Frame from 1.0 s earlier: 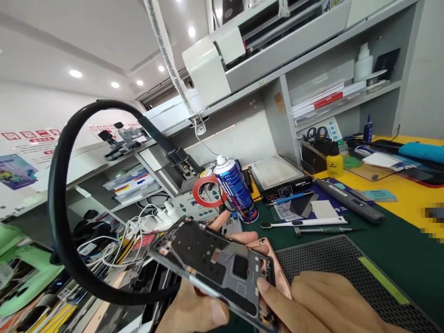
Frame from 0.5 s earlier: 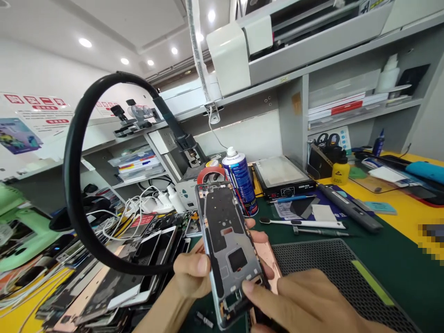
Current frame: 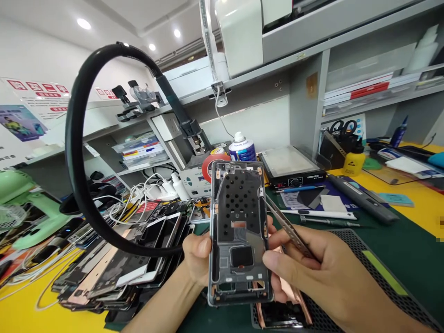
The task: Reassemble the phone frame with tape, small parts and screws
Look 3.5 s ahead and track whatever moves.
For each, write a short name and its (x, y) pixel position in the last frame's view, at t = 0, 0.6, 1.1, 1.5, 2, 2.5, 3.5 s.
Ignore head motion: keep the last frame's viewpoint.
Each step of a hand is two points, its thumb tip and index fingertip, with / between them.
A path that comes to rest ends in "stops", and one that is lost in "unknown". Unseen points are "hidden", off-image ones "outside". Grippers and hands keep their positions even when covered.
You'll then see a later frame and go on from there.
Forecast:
grey phone mid-frame: (239, 231) (257, 215) (260, 219) (263, 218) (260, 210) (257, 212) (221, 188)
metal tweezers: (290, 229) (289, 218) (285, 217) (285, 217) (289, 210) (285, 212) (299, 180)
left hand: (211, 243)/(272, 224) (229, 211)/(282, 235) (239, 217)/(279, 226) (244, 217)/(274, 221) (249, 222)/(277, 222) (260, 237)/(269, 226) (215, 204)/(235, 191)
right hand: (262, 250)/(270, 258) (269, 237)/(283, 257) (264, 239)/(284, 257) (264, 238)/(272, 246) (270, 228)/(281, 243) (266, 230)/(278, 242) (288, 194)/(283, 198)

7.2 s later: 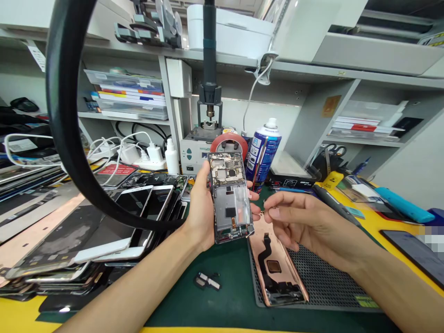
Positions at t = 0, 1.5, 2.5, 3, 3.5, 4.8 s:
grey phone mid-frame: (230, 196) (224, 190) (225, 194) (223, 198) (235, 202) (242, 204)
copper-backed phone screen: (275, 262) (415, 250) (261, 192) (290, 183) (312, 183) (276, 195)
left hand: (208, 163)/(254, 181) (201, 156)/(249, 174) (203, 160)/(246, 175) (213, 164)/(240, 184) (242, 183)/(249, 180) (231, 172)/(258, 179)
right hand: (269, 210)/(265, 209) (440, 275)/(434, 262) (273, 231)/(266, 190) (313, 191)/(284, 181) (343, 197)/(312, 180) (290, 230)/(279, 189)

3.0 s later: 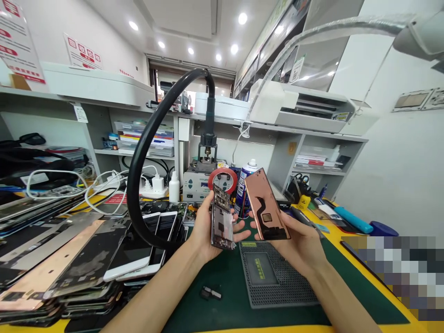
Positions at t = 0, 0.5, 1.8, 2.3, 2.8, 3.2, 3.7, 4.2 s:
grey phone mid-frame: (223, 218) (231, 222) (236, 222) (240, 220) (242, 218) (243, 221) (245, 222) (246, 222)
copper-backed phone screen: (266, 205) (284, 204) (262, 213) (254, 217) (247, 218) (248, 220) stops
left hand: (215, 194)/(234, 207) (235, 206)/(240, 204) (228, 199)/(246, 203) (233, 199)/(242, 202) (235, 200)/(240, 201) (239, 204)/(240, 201) (242, 205)/(246, 202) (243, 207)/(247, 205)
right hand: (278, 209)/(262, 203) (294, 212)/(277, 202) (266, 234)/(260, 209) (260, 233)/(253, 213) (255, 237)/(251, 214) (254, 236)/(250, 213) (255, 239)/(249, 215) (254, 242)/(248, 215)

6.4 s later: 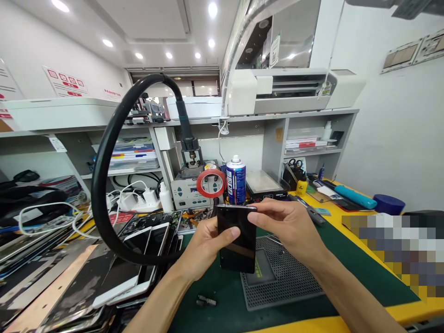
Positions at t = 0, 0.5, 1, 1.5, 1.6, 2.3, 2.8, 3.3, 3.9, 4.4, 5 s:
grey phone mid-frame: (235, 238) (242, 247) (239, 258) (239, 257) (239, 258) (243, 240) (265, 242) (242, 230) (247, 236) (245, 235) (239, 242)
copper-backed phone screen: (237, 239) (242, 248) (239, 260) (239, 259) (239, 260) (245, 238) hidden hidden hidden hidden hidden
left hand: (239, 229)/(245, 223) (233, 221)/(243, 218) (230, 217)/(234, 233) (231, 217)/(237, 225) (230, 215)/(235, 225) (210, 204)/(225, 200) (237, 221)/(232, 232) (226, 212)/(221, 222) (237, 224)/(238, 233) (234, 224)/(232, 229) (232, 220)/(232, 220)
right hand: (249, 215)/(245, 212) (254, 216)/(250, 211) (251, 217)/(249, 215) (250, 216)/(248, 215) (249, 213)/(243, 213) (243, 222)/(237, 222) (256, 232)/(236, 241) (254, 205)/(241, 214) (248, 210)/(248, 214) (248, 213)/(247, 214) (243, 221)/(242, 221)

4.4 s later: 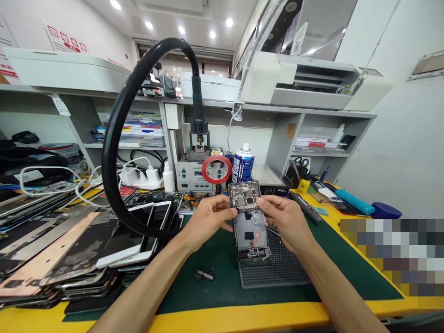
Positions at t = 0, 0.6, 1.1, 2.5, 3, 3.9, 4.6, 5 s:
grey phone mid-frame: (250, 220) (243, 226) (242, 228) (254, 212) (257, 216) (263, 211) (274, 208) (279, 211)
copper-backed phone screen: hidden hidden hidden (249, 210) (254, 216) (258, 209) (272, 207) (278, 210)
left hand: (241, 208)/(237, 213) (239, 204)/(237, 206) (234, 197)/(235, 203) (255, 217)/(257, 202) (265, 230)/(259, 211) (263, 241)/(256, 200) (255, 222)/(256, 207) (260, 232)/(263, 238)
right hand: (256, 199)/(252, 202) (250, 206)/(247, 208) (248, 207)/(247, 212) (258, 192)/(251, 198) (254, 201)/(248, 201) (265, 194)/(253, 193) (288, 188)/(264, 185) (296, 185)/(260, 183)

